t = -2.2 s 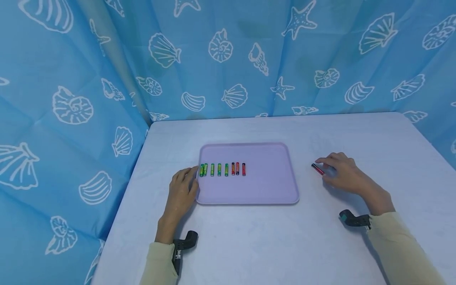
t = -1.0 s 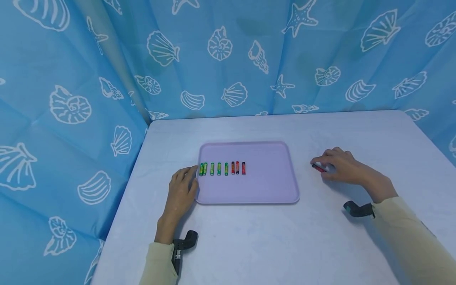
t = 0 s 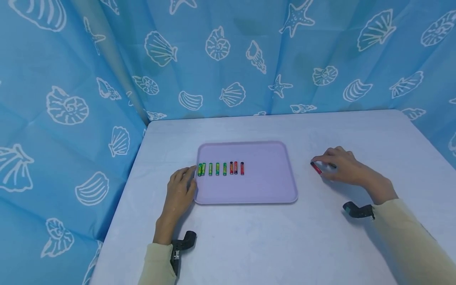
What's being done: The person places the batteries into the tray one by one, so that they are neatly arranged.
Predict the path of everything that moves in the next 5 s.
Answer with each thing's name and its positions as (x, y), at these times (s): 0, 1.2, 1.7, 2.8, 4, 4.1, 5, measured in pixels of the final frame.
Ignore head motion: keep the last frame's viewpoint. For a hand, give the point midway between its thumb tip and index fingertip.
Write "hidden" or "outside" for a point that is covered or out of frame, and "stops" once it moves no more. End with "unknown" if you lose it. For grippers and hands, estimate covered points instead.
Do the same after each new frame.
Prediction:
red and black battery: (316, 168) (289, 165) (271, 164) (250, 167) stops
right hand: (317, 168) (290, 166) (273, 167) (253, 168) (252, 168) (253, 168) (288, 162)

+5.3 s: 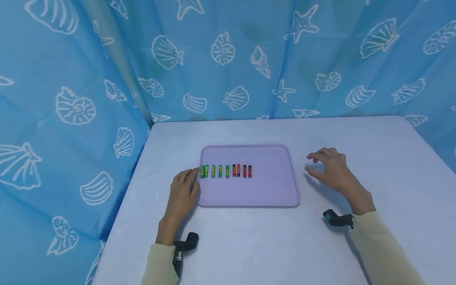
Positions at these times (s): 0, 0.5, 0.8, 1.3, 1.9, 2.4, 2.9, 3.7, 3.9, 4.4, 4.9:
red and gold battery: hidden hidden hidden (332, 167) (321, 163) (305, 165) (291, 165) (275, 168) (270, 169) (260, 169) (257, 169)
right hand: (307, 163) (328, 162) (332, 163) (332, 167) (321, 165) (306, 166) (293, 166) (276, 170) (272, 171) (262, 171) (260, 172)

